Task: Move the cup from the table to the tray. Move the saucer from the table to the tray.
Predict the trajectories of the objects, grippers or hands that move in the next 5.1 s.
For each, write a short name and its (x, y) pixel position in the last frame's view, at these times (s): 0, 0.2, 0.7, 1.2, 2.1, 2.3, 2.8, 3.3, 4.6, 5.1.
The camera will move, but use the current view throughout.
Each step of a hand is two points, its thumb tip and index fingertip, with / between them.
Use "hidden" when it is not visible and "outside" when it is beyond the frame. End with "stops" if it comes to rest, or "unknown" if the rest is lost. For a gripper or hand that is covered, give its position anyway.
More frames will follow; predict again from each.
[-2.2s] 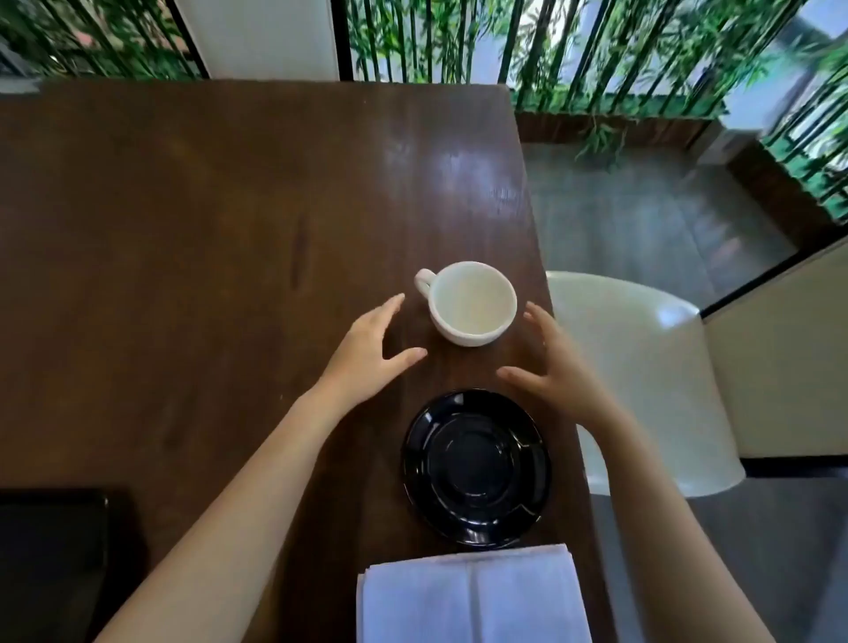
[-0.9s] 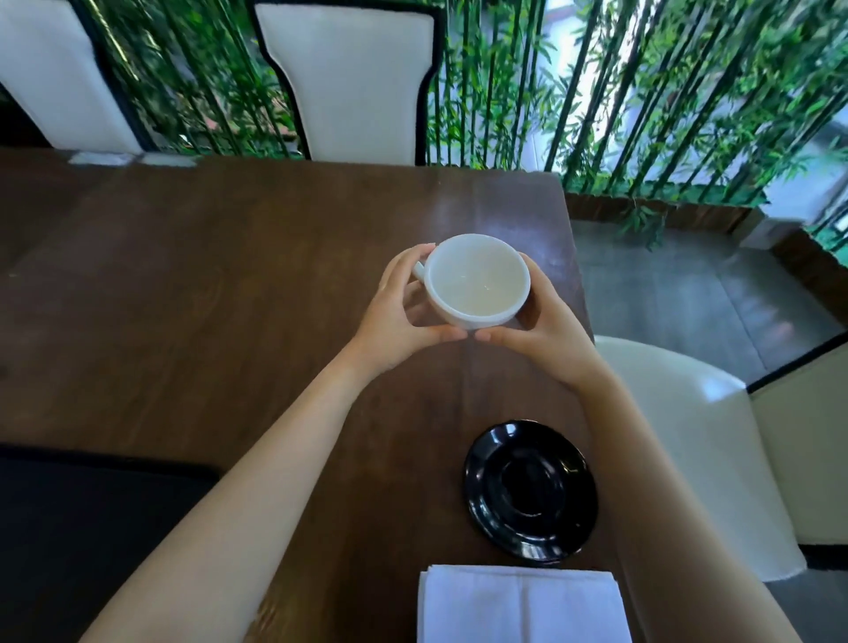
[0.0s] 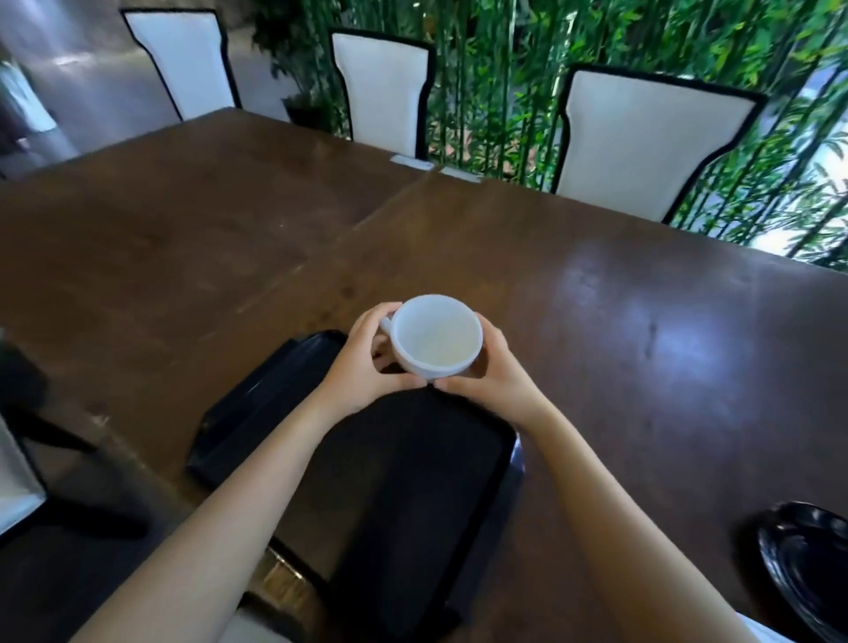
white ceramic cup: (436, 337) (384, 363) (364, 384) stops
glossy black saucer: (812, 567) (812, 567) (812, 567) (812, 567) (812, 567) (812, 567) (812, 567) (812, 567) (846, 565) outside
left hand: (426, 379)/(410, 308) (382, 400)/(353, 344) (367, 418)/(332, 371) (319, 408)/(313, 375) (728, 471)/(693, 442) outside/(803, 478) outside (827, 535)/(807, 502) (798, 532)/(805, 478) outside
right hand: (434, 385)/(455, 311) (388, 404)/(402, 342) (370, 420)/(378, 366) (407, 412)/(417, 376) (846, 555)/outside outside outside outside outside outside

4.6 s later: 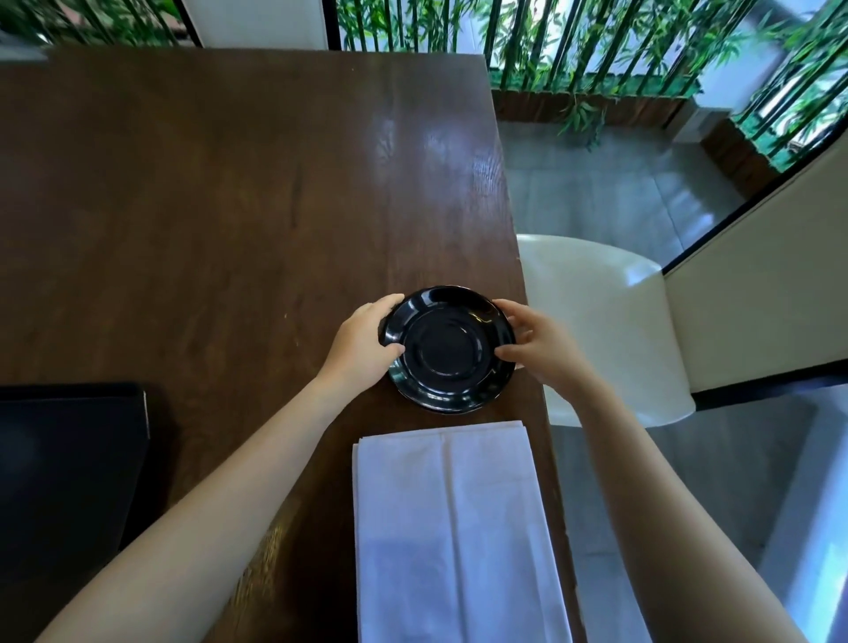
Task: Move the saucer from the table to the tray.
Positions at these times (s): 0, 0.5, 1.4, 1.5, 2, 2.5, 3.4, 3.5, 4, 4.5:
glossy black saucer: (447, 347) (424, 317) (108, 288) (30, 309) outside outside outside outside outside outside
left hand: (400, 344)/(400, 293) (358, 321)/(353, 251) outside outside outside outside outside outside outside outside
right hand: (500, 355)/(478, 307) (498, 327)/(465, 269) (188, 279)/(105, 199) (105, 301)/(7, 224) outside outside outside outside outside outside

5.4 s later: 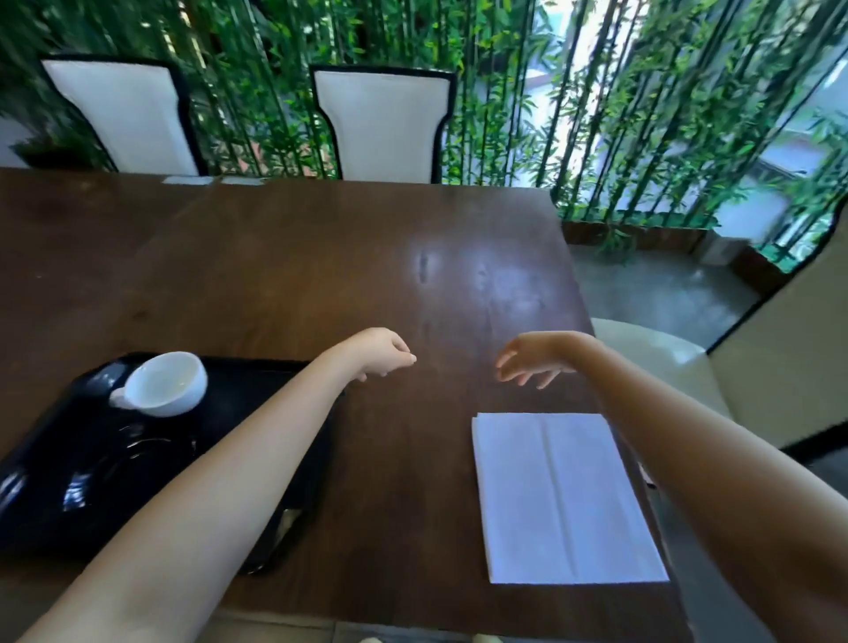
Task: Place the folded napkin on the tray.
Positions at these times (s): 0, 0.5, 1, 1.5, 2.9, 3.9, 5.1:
white cloth napkin: (559, 493) (559, 493) (559, 493) (558, 497) (554, 475) (526, 445) (521, 448)
left hand: (413, 354)/(412, 357) (534, 399)/(524, 392) (537, 449)/(536, 428) (539, 489)/(533, 447) (490, 511)/(498, 499) (456, 424)/(450, 408) (564, 427)/(549, 396)
right hand: (500, 376)/(495, 369) (612, 416)/(606, 403) (602, 449)/(590, 417) (604, 467)/(592, 427) (644, 549)/(637, 543) (576, 410)/(581, 396) (559, 434)/(556, 402)

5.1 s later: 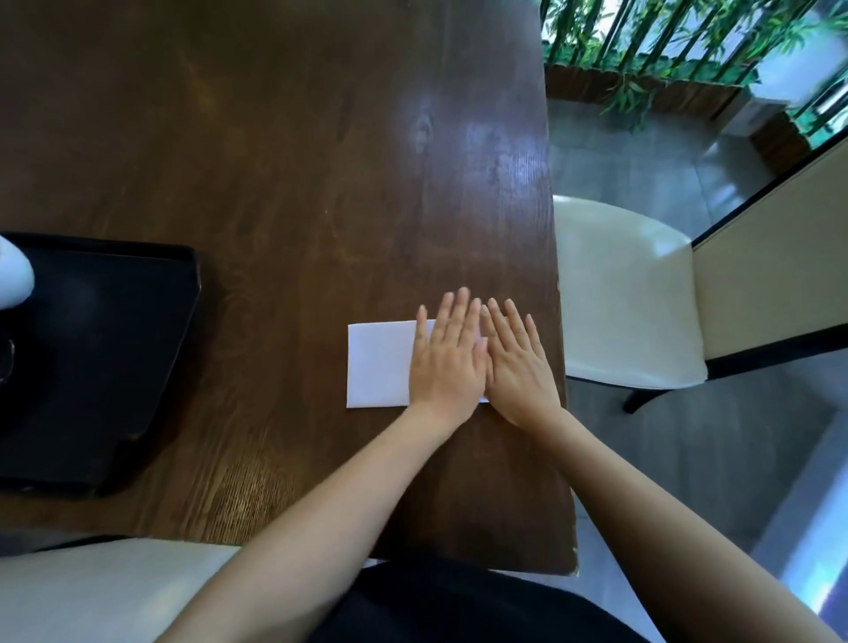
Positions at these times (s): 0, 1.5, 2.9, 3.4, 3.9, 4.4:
white cloth napkin: (427, 363) (429, 353) (429, 311) (440, 370) (424, 361) (430, 389)
left hand: (483, 341)/(473, 301) (360, 340)/(342, 323) (435, 335)/(426, 272) (415, 299)/(416, 289) (392, 298)/(386, 295) (416, 436)/(411, 422)
right hand: (480, 346)/(485, 306) (483, 354)/(503, 320) (467, 285)/(455, 269) (466, 293)/(492, 290) (446, 290)/(449, 281) (475, 417)/(471, 406)

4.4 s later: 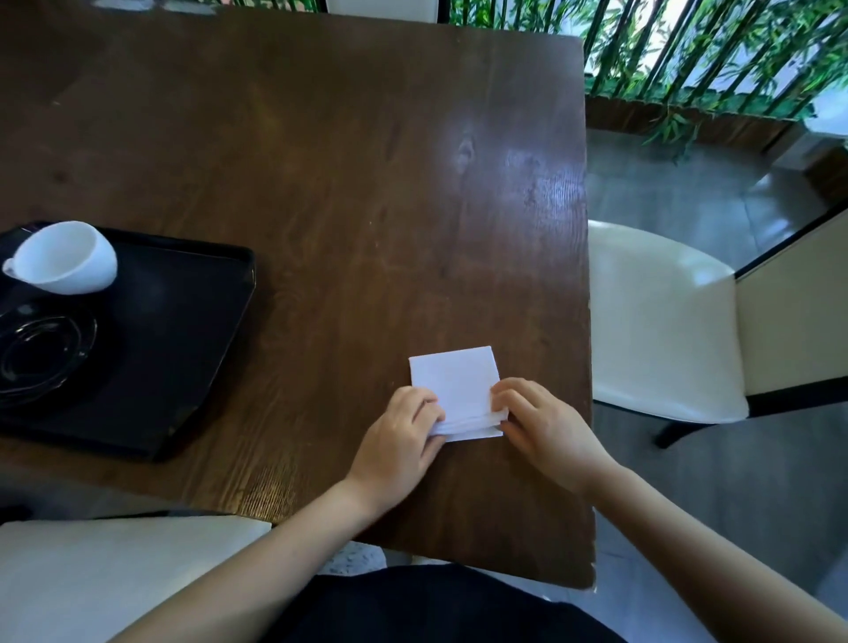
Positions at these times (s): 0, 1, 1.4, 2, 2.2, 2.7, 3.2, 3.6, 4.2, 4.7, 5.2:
white cloth napkin: (457, 391) (453, 393) (461, 396) (464, 368) (465, 330) (371, 304) (205, 282) (78, 231) (84, 315) (111, 324) (101, 334)
left hand: (441, 435)/(437, 421) (448, 392)/(438, 353) (448, 394)/(438, 342) (443, 352)/(448, 348) (435, 354)/(452, 345) (330, 306)/(337, 288) (193, 292)/(197, 269) (94, 237)/(106, 215) (108, 345)/(101, 310) (149, 361)/(136, 329) (146, 375)/(133, 338)
right hand: (499, 422)/(496, 411) (459, 389)/(473, 346) (475, 401)/(496, 353) (510, 363)/(523, 365) (521, 294)/(473, 327) (429, 268)/(413, 270) (293, 237)/(286, 233) (209, 189)/(201, 191) (189, 282)/(192, 292) (193, 301)/(206, 295) (181, 336)/(199, 292)

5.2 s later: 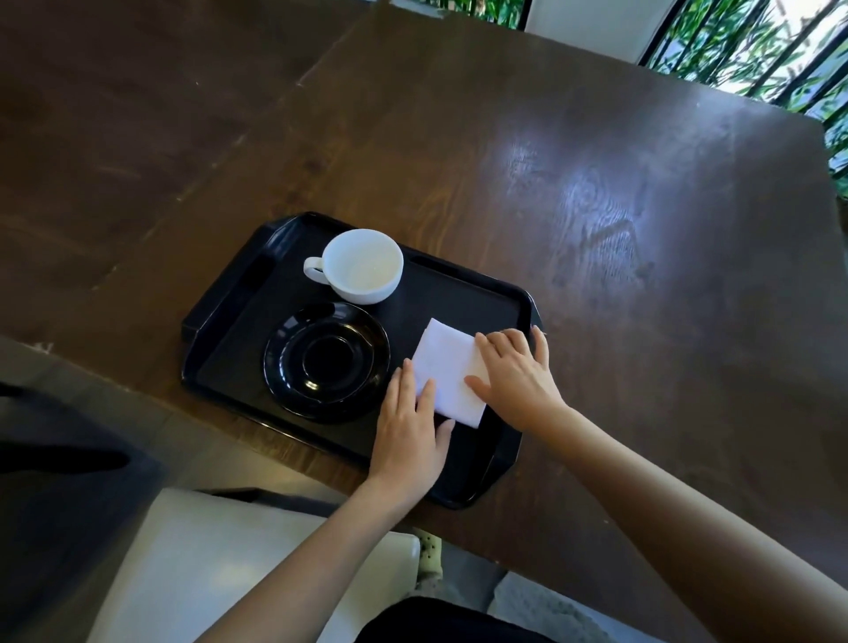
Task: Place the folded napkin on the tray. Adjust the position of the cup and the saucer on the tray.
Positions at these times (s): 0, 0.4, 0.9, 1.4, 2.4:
white ceramic cup: (362, 265) (362, 265) (371, 259) (375, 252) (375, 252)
left hand: (449, 412)/(429, 367) (305, 278)/(279, 245) (324, 251)/(326, 228) (291, 307)/(289, 290) (418, 387)/(430, 347)
right hand: (466, 372)/(480, 328) (397, 290)/(422, 249) (373, 296)/(400, 252) (371, 353)/(399, 290) (421, 396)/(455, 323)

